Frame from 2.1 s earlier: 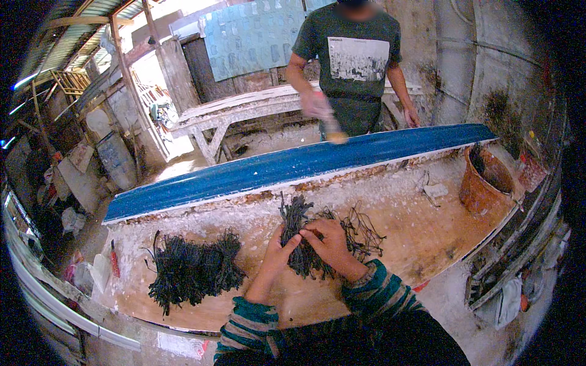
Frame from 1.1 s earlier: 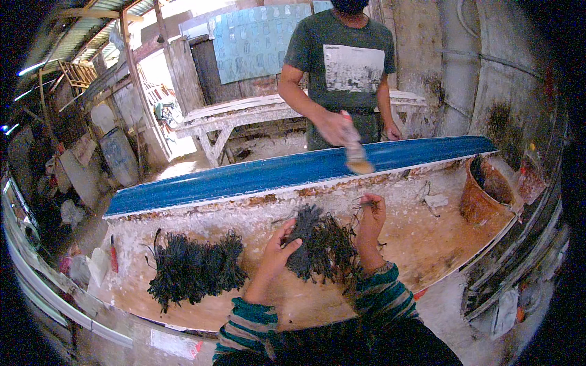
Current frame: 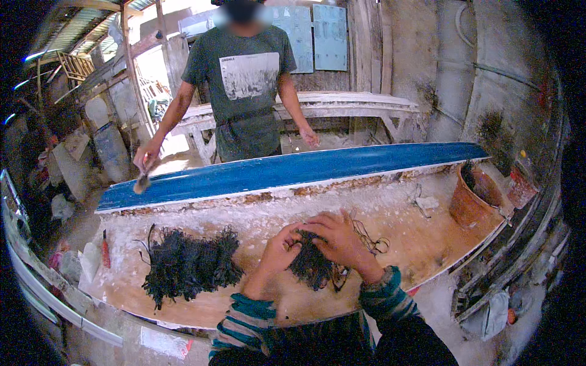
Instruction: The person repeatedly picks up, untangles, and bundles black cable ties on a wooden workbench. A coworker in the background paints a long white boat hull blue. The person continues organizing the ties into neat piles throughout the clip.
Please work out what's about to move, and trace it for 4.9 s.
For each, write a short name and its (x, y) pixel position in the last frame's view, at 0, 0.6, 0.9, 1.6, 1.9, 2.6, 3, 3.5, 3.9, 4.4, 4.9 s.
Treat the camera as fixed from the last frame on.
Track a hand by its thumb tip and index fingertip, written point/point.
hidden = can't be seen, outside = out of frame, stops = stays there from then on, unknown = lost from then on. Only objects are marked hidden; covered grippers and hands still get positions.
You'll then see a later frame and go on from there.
small bunch of looped black ties: hidden hidden hidden (261, 234) (261, 236) (282, 238) (280, 240) (272, 238) (254, 236) (258, 234) (287, 234)
left hand: (298, 244)/(299, 224) (277, 226)/(281, 218) (302, 244)/(297, 220) (251, 220)/(264, 217) (249, 219)/(263, 224) (281, 231)/(295, 229) (269, 226)/(284, 236) (259, 223)/(273, 236) (237, 219)/(252, 230) (251, 220)/(259, 228) (294, 233)/(299, 225)
right hand: (317, 237)/(309, 230) (317, 228)/(314, 223) (314, 227)/(315, 227) (318, 225)/(316, 225) (325, 218)/(320, 222) (293, 261)/(297, 260) (291, 258)/(297, 247) (297, 256)/(296, 249) (317, 245)/(306, 239) (325, 223)/(323, 218) (303, 241)/(308, 236)

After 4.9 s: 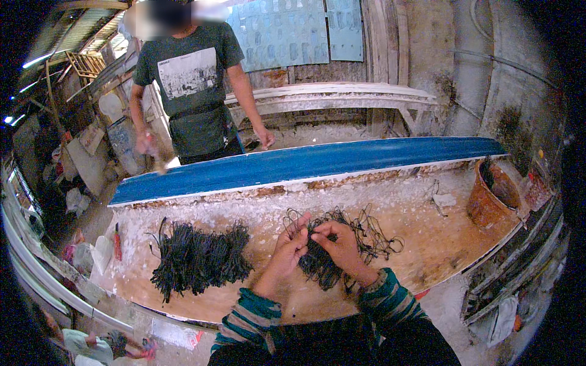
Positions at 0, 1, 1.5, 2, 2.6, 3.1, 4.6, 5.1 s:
small bunch of looped black ties: (298, 230) (264, 225) (287, 231) (287, 231) (263, 226) (268, 225) (284, 227) (293, 230)
left hand: (305, 229)/(310, 220) (256, 214)/(266, 219) (294, 227)/(297, 218) (284, 224)/(297, 228) (257, 214)/(268, 222) (264, 214)/(275, 218) (286, 219)/(302, 218) (297, 225)/(311, 226)
right hand: (314, 237)/(319, 232) (327, 236)/(327, 231) (310, 245)/(314, 242) (304, 253)/(305, 248) (324, 239)/(320, 235) (330, 222)/(331, 219) (327, 226)/(330, 224) (311, 242)/(309, 237)

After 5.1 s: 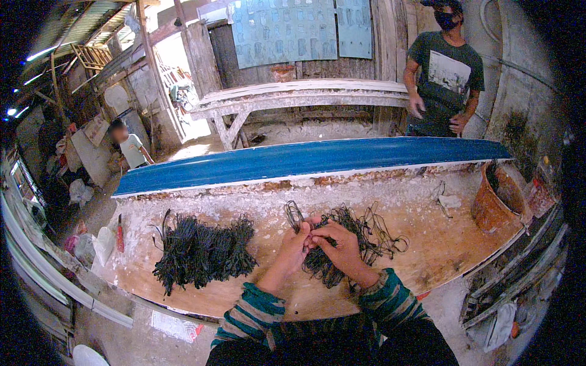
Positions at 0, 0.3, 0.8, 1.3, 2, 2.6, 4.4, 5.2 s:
small bunch of looped black ties: (299, 225) (290, 224) (264, 219) (269, 218) (291, 221) stops
left hand: (303, 220)/(317, 222) (285, 215)/(297, 226) (260, 207)/(270, 218) (268, 208)/(278, 219) (295, 217)/(306, 221) (291, 216)/(303, 224) (290, 218)/(303, 223) (289, 215)/(302, 216)
right hand: (317, 238)/(315, 234) (316, 241)/(313, 236) (325, 241)/(321, 233) (330, 226)/(332, 220) (320, 233)/(323, 232) (326, 228)/(331, 227) (312, 252)/(311, 246) (311, 253)/(304, 246)

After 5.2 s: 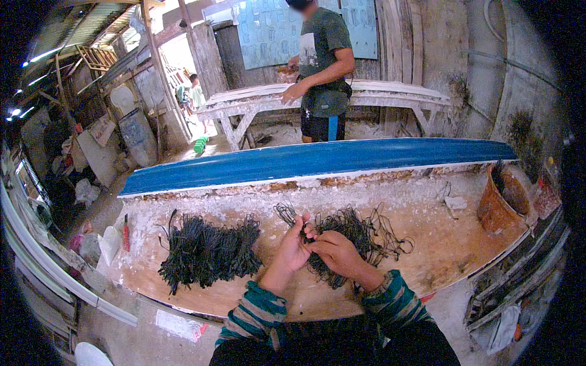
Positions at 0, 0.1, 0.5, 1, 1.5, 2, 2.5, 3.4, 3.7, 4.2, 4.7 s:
small bunch of looped black ties: (296, 225) (295, 225) (281, 222) (278, 220) (271, 220) (276, 218) (294, 223) (287, 246) (276, 257) (272, 267) (269, 306)
left hand: (295, 216)/(308, 217) (295, 216)/(308, 217) (282, 214)/(292, 216) (279, 212)/(288, 215) (270, 210)/(281, 213) (278, 210)/(288, 214) (307, 224)/(312, 221) (306, 254)/(301, 252) (292, 261)/(289, 262) (290, 273)/(287, 272) (290, 308)/(288, 294)
right hand: (317, 253)/(310, 247) (316, 253)/(310, 246) (326, 238)/(326, 229) (331, 235)/(331, 230) (339, 225)/(340, 223) (341, 226)/(344, 224) (348, 215)/(348, 216) (365, 236)/(366, 235) (387, 249)/(391, 245) (380, 268)/(386, 254) (324, 312)/(320, 302)

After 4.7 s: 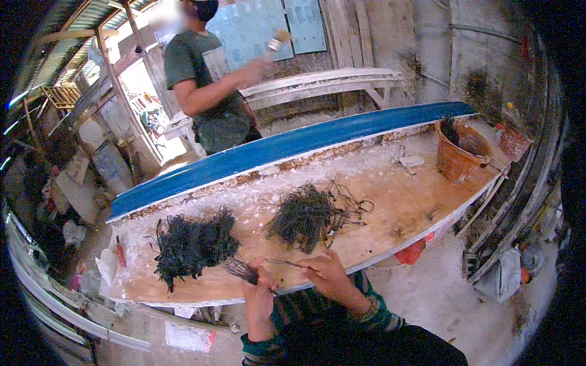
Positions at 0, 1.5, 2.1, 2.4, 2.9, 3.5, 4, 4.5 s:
small bunch of looped black ties: (249, 274) (270, 286) (273, 287) (270, 286) (276, 281) (264, 285) (263, 282) (283, 282)
left hand: (267, 272)/(264, 262) (285, 281)/(288, 280) (283, 283)/(291, 295) (275, 283)/(285, 295) (284, 278)/(293, 273) (264, 278)/(277, 284) (264, 278)/(276, 283) (291, 281)/(298, 276)
right hand: (300, 274)/(295, 266) (313, 277)/(310, 273) (351, 224)/(351, 214) (348, 225)/(350, 221) (317, 267)/(319, 263) (353, 239)/(351, 234) (362, 241)/(363, 237) (302, 292)/(305, 287)

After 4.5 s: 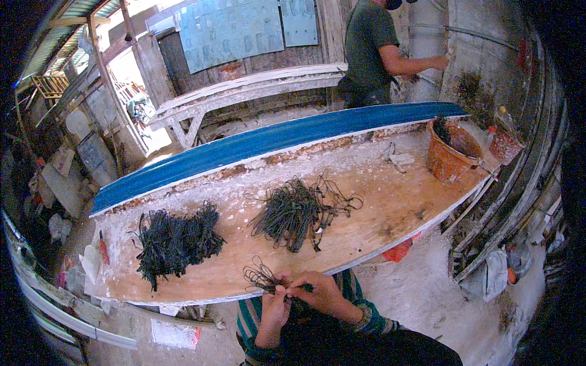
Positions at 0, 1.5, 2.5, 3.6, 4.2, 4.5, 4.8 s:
small bunch of looped black ties: (270, 282) (265, 282) (258, 287) (276, 282) (259, 286) stops
left hand: (279, 281)/(286, 275) (273, 280)/(283, 277) (265, 283)/(275, 279) (276, 283)/(296, 280) (263, 281)/(276, 284) (260, 281)/(274, 288) (256, 281)/(271, 289)
right hand: (290, 292)/(293, 287) (322, 255)/(320, 249) (290, 299)/(278, 293) (285, 283)/(281, 278) (281, 300)/(279, 294) (286, 299)/(284, 294) (292, 300)/(288, 295)

